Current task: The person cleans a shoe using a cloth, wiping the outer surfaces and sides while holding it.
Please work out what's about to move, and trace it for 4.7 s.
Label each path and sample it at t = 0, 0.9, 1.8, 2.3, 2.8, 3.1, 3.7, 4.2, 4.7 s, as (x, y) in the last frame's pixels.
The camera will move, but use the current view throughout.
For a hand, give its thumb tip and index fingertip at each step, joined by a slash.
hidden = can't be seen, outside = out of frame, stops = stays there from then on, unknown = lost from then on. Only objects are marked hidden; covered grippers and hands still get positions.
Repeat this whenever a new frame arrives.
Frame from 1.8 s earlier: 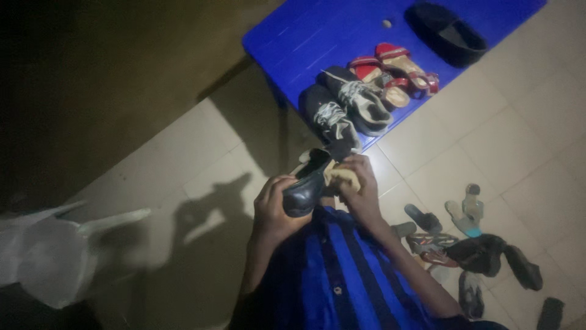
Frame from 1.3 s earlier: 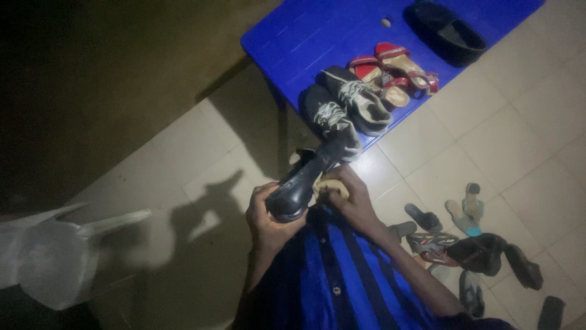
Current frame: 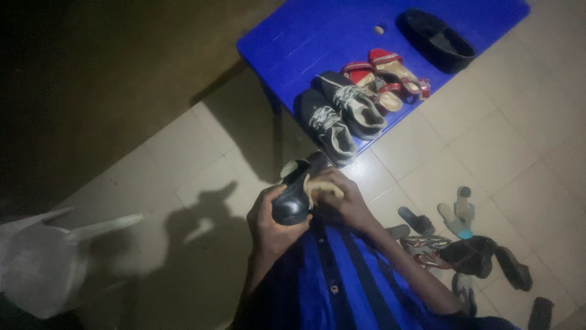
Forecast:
black leather shoe: (299, 190) (287, 187) (282, 193) (285, 189) (289, 190) (295, 193) (302, 196) (299, 186) (296, 187)
beige cloth: (320, 188) (308, 199) (310, 184) (311, 180) (316, 187) (326, 179) (332, 188) (333, 194) (330, 189)
left hand: (310, 216)/(284, 186) (308, 214)/(281, 186) (307, 206)/(282, 183) (323, 224)/(291, 193) (328, 214)/(283, 179) (319, 228)/(277, 190) (316, 226)/(290, 197) (320, 219)/(303, 191) (316, 216)/(303, 190)
right hand: (317, 195)/(312, 182) (312, 205)/(298, 195) (311, 187)/(298, 177) (312, 179)/(306, 169) (315, 189)/(311, 180) (329, 180)/(317, 169) (333, 196)/(322, 181) (334, 201)/(323, 190) (330, 195)/(321, 186)

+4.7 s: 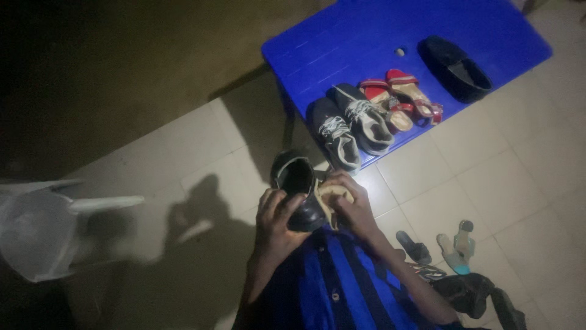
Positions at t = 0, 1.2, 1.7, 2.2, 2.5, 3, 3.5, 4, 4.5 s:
black leather shoe: (299, 191) (282, 186) (294, 192) (303, 194) (296, 195) (300, 188) stops
beige cloth: (331, 197) (318, 209) (330, 193) (327, 191) (323, 201) (329, 191) (318, 196) (319, 196) (325, 190)
left hand: (314, 222)/(304, 194) (307, 212)/(299, 192) (317, 219)/(311, 192) (315, 235)/(307, 213) (314, 224)/(305, 202) (312, 223)/(312, 192) (307, 229)/(302, 185) (294, 237)/(288, 176) (299, 242)/(293, 176)
right hand: (330, 203)/(322, 193) (323, 214)/(316, 199) (329, 206)/(325, 188) (327, 192)/(323, 185) (326, 213)/(319, 196) (323, 197)/(324, 180) (317, 202)/(317, 186) (319, 197)/(320, 186) (321, 196)/(321, 177)

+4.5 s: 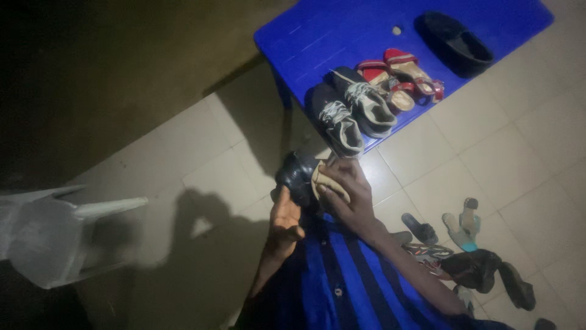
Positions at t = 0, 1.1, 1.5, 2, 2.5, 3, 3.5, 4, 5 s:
black leather shoe: (298, 179) (277, 176) (277, 177) (281, 189) (276, 193) (276, 196) (269, 196) (277, 193) (288, 182)
beige cloth: (328, 182) (306, 197) (308, 194) (314, 185) (309, 187) (311, 188) (305, 191) (310, 188) (297, 198)
left hand: (302, 236)/(294, 169) (270, 224)/(273, 172) (273, 227)/(268, 173) (295, 211)/(287, 189) (293, 209)/(286, 199) (274, 215)/(270, 183) (257, 210)/(262, 189) (275, 201)/(259, 184) (295, 216)/(276, 178)
right hand: (323, 189)/(323, 169) (304, 206)/(302, 191) (303, 201)/(301, 190) (305, 192)/(303, 180) (304, 192)/(300, 182) (303, 190)/(299, 176) (295, 215)/(295, 187) (306, 214)/(299, 178) (301, 209)/(286, 204)

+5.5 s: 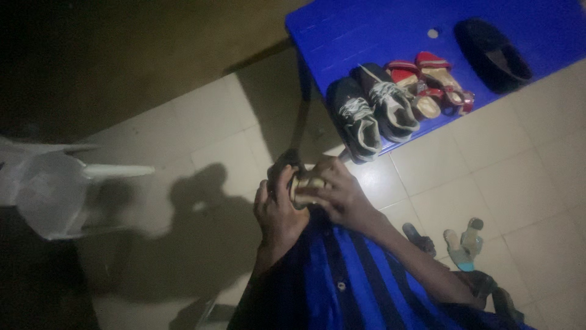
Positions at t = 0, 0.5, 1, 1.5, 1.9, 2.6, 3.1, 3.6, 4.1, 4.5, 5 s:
black leather shoe: (291, 178) (301, 175) (304, 179) (309, 177) (303, 183) (306, 180) (308, 186) (297, 194) (286, 201) (305, 204) (305, 196)
beige cloth: (306, 187) (314, 200) (322, 191) (326, 206) (319, 194) (325, 203) (322, 208) (328, 215) (310, 200) (319, 188) (335, 199)
left hand: (299, 194)/(288, 166) (308, 199)/(285, 169) (312, 206)/(295, 183) (319, 210)/(301, 186) (315, 214)/(294, 190) (313, 210)/(294, 183) (316, 217)/(294, 193) (317, 216)/(284, 203) (308, 222)/(273, 211) (331, 228)/(322, 236) (319, 210)/(289, 197)
right hand: (309, 200)/(298, 195) (314, 212)/(304, 200) (324, 203)/(311, 191) (326, 214)/(311, 200) (320, 205)/(311, 194) (327, 207)/(311, 193) (323, 214)/(309, 200) (332, 215)/(311, 211) (318, 201)/(300, 201) (329, 191)/(307, 186) (345, 203)/(319, 198)

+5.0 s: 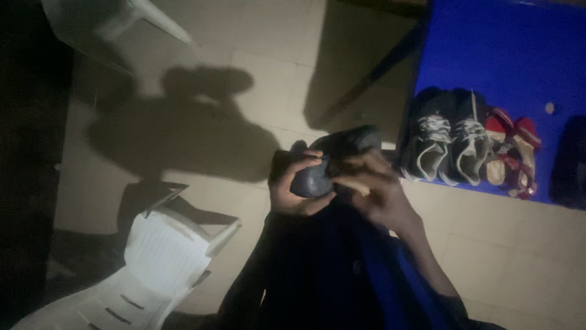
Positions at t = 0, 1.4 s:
black leather shoe: (328, 162) (334, 175)
left hand: (330, 184)/(314, 153) (328, 204)/(329, 178)
right hand: (356, 193)/(338, 172) (340, 199)/(355, 185)

